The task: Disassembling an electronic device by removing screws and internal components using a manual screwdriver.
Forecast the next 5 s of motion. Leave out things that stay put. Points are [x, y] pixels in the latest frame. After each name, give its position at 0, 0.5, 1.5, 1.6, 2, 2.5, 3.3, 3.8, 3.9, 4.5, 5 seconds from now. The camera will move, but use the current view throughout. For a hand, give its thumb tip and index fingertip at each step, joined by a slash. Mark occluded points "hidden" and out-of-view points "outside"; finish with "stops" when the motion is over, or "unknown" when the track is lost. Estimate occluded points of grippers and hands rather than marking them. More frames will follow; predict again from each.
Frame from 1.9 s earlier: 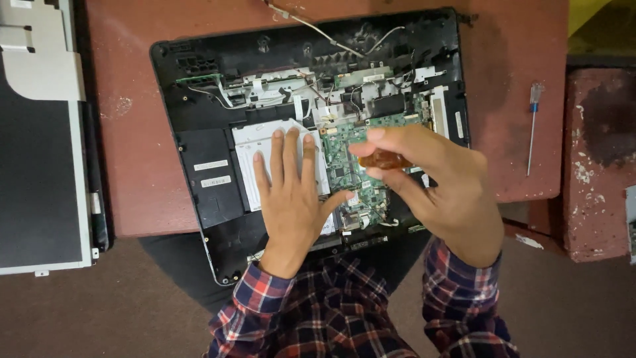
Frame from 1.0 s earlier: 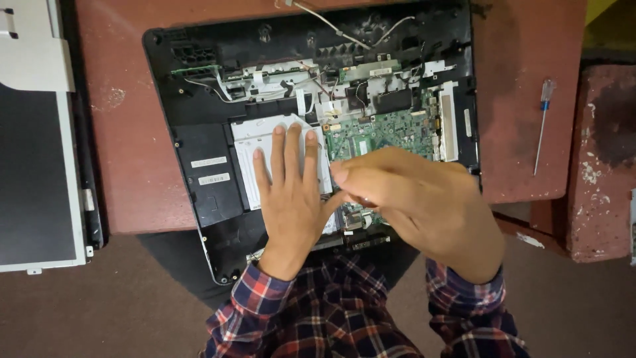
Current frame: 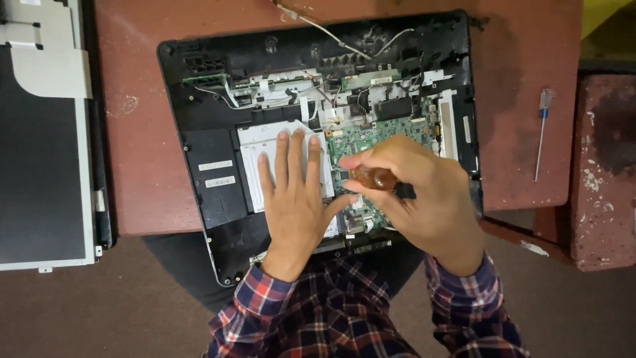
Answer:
orange-handled screwdriver: [364, 176] [391, 171] [499, 160] [498, 158] [496, 159] [497, 158] [475, 148] stops
left hand: [359, 196]/[313, 137] [361, 195]/[313, 134] [362, 200]/[316, 140] [361, 199]/[316, 139] [359, 200]/[314, 140] [326, 215]/[275, 156] [195, 169]/[195, 146] [199, 167]/[190, 145] stops
right hand: [348, 186]/[355, 167] [362, 172]/[404, 139] [494, 171]/[516, 171] [493, 173]/[517, 168] [494, 172]/[506, 168] [495, 180]/[518, 166] [480, 137]/[512, 110] [337, 141]/[334, 132] [336, 140]/[332, 134] [339, 144]/[332, 130] [340, 145]/[331, 130]

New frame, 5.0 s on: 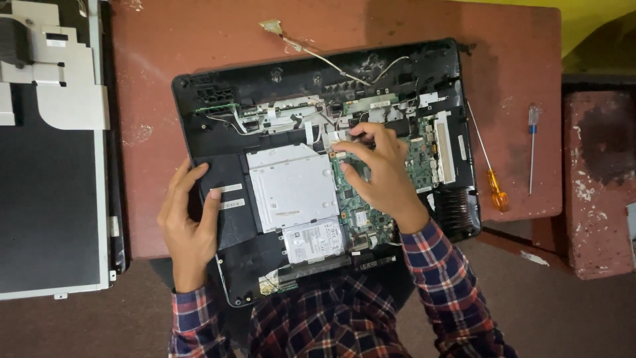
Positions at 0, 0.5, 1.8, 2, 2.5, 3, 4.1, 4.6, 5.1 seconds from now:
silver metal shield plate with black pad: [30, 66] [30, 66] [29, 81] [3, 78] [186, 95] [440, 166] [470, 205] [405, 196] [424, 179]
left hand: [215, 190]/[205, 168] [217, 194]/[204, 171] [197, 210]/[189, 182] [199, 206]/[191, 179] [209, 195]/[193, 178] [205, 189]/[198, 175] [371, 218]/[373, 186] [349, 219]/[355, 193] [350, 215]/[361, 173]
right hand: [345, 167]/[336, 153] [318, 164]/[309, 143] [17, 74]/outside outside [176, 77]/[141, 16] [454, 166]/[464, 127] [487, 207]/[503, 181] [424, 192]/[412, 172] [440, 178]/[436, 153]

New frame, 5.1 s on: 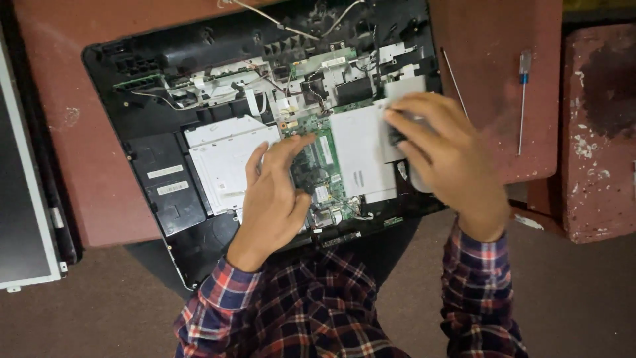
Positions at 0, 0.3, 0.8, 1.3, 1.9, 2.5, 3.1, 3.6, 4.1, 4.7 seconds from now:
silver metal shield plate with black pad: [383, 145] [400, 147] [341, 171] [348, 165] [349, 166] [324, 162] [333, 162] stops
left hand: [298, 191]/[301, 144] [284, 186]/[294, 143] [307, 173]/[296, 143] [337, 191]/[323, 156] [344, 203]/[315, 138] [250, 201]/[264, 152] [338, 198]/[312, 145] [345, 205]/[316, 150] [345, 201]/[315, 148] [344, 196]/[315, 145]
right hand: [396, 144]/[389, 114] [416, 147]/[412, 115] [349, 162]/[337, 144] [364, 157]/[348, 141] [366, 164]/[353, 145] [344, 166]/[320, 147] [350, 159]/[335, 139] stops

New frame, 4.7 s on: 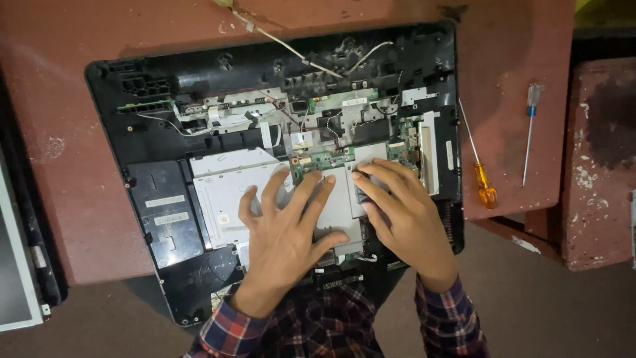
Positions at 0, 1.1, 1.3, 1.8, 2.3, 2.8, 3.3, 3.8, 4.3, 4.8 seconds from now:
orange-handled screwdriver: [477, 161] [477, 161] [477, 161] [477, 161] [477, 161] [475, 165] [591, 188] [485, 156] [446, 142] [441, 146]
silver metal shield plate with black pad: [351, 199] [358, 205] [358, 204] [367, 203] stops
left hand: [354, 234]/[328, 178] [346, 233]/[351, 195] [347, 229]/[350, 195] [360, 237]/[375, 193] [372, 223]/[383, 190] [368, 221]/[379, 183] stops
right hand: [363, 200]/[354, 174] [364, 205]/[370, 177] [365, 205]/[363, 182] [429, 198]/[429, 174] [493, 197]/[503, 182] [469, 197]/[495, 178] [605, 215]/outside [546, 145]/[623, 114] [481, 141]/[535, 76] [465, 144]/[513, 85]

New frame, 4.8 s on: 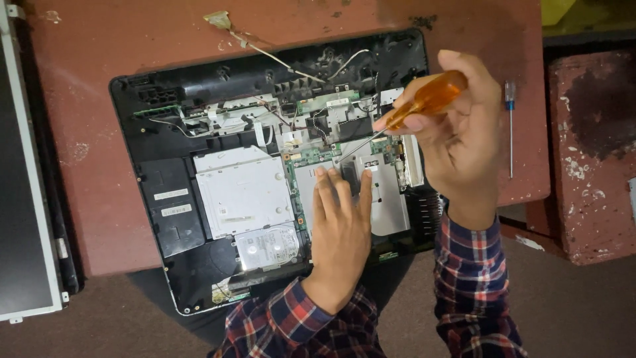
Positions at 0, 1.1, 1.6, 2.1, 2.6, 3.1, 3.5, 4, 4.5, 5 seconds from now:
orange-handled screwdriver: [400, 119] [366, 126] [365, 154] [367, 151] [363, 157] [359, 161] [354, 160] [370, 153] [359, 162] [354, 161]
left hand: [358, 208]/[367, 170] [361, 208]/[367, 172] [360, 207]/[365, 172] [361, 208]/[365, 173] [359, 204]/[362, 165] [359, 203]/[353, 175] [361, 204]/[365, 169] [361, 204]/[364, 170] [358, 201]/[363, 169] [359, 199]/[357, 166]
right hand: [418, 113]/[444, 57] [368, 130]/[398, 81] [383, 164]/[391, 127] [374, 171]/[392, 126] [371, 170]/[351, 153] [343, 165]/[356, 155] [371, 165]/[350, 135] [360, 156]/[375, 136] [372, 167]/[338, 135] [347, 162]/[360, 137]

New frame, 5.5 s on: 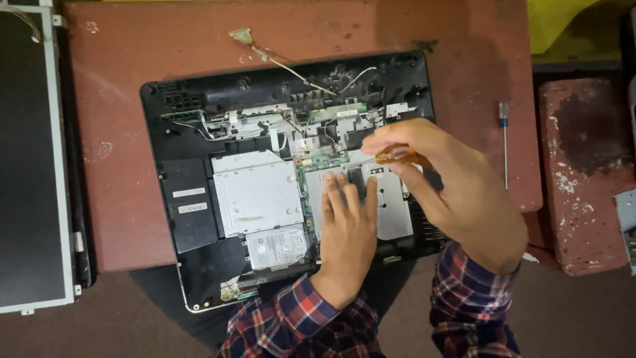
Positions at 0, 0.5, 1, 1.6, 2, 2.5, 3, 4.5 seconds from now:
right hand: [389, 161]/[368, 139] [371, 161]/[388, 136] [380, 170]/[377, 144] [382, 172]/[364, 149] [374, 174]/[395, 147] [386, 157]/[370, 128] [370, 168]/[392, 145] [379, 165]/[380, 134]

